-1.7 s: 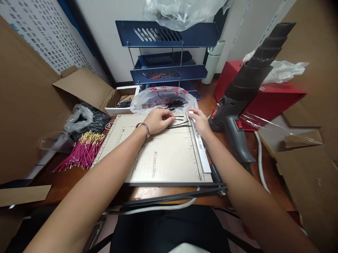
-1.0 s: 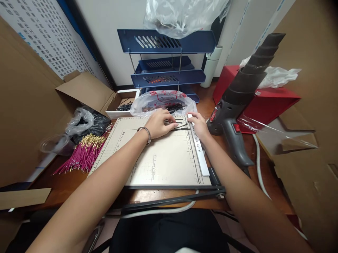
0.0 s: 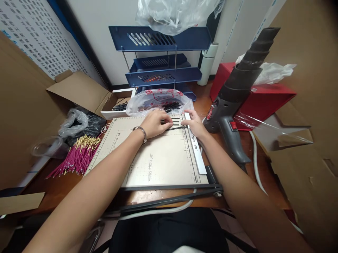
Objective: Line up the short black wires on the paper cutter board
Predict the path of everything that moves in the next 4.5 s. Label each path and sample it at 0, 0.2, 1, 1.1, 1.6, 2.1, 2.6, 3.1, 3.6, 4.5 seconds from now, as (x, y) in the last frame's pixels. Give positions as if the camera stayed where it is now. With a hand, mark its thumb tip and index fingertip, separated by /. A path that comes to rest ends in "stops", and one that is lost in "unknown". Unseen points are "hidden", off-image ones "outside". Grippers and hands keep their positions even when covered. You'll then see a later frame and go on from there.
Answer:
left hand: (172, 122)/(171, 124) (173, 122)/(171, 125) (173, 123)/(171, 124) (174, 123)/(171, 125) (172, 117)/(170, 119) (172, 117)/(172, 120) (173, 118)/(174, 120) (173, 118)/(173, 120) (173, 118)/(171, 120) (170, 116)/(164, 120)
right hand: (181, 121)/(184, 110) (180, 122)/(184, 109) (180, 122)/(183, 109) (182, 121)/(185, 108) (177, 119)/(176, 119) stops

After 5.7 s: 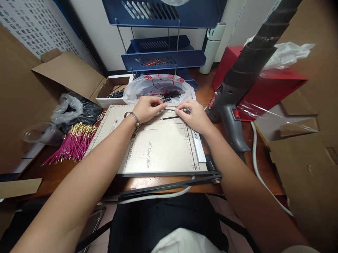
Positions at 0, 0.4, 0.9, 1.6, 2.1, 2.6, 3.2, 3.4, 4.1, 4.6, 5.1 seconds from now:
right hand: (176, 111)/(175, 114) (176, 110)/(175, 113) (177, 112)/(176, 113) (176, 112)/(176, 113) (176, 111)/(175, 112) (181, 106)/(185, 97) (183, 110)/(183, 99) (183, 111)/(183, 100) (184, 110)/(182, 100) (183, 109)/(181, 100) (182, 107)/(183, 101)

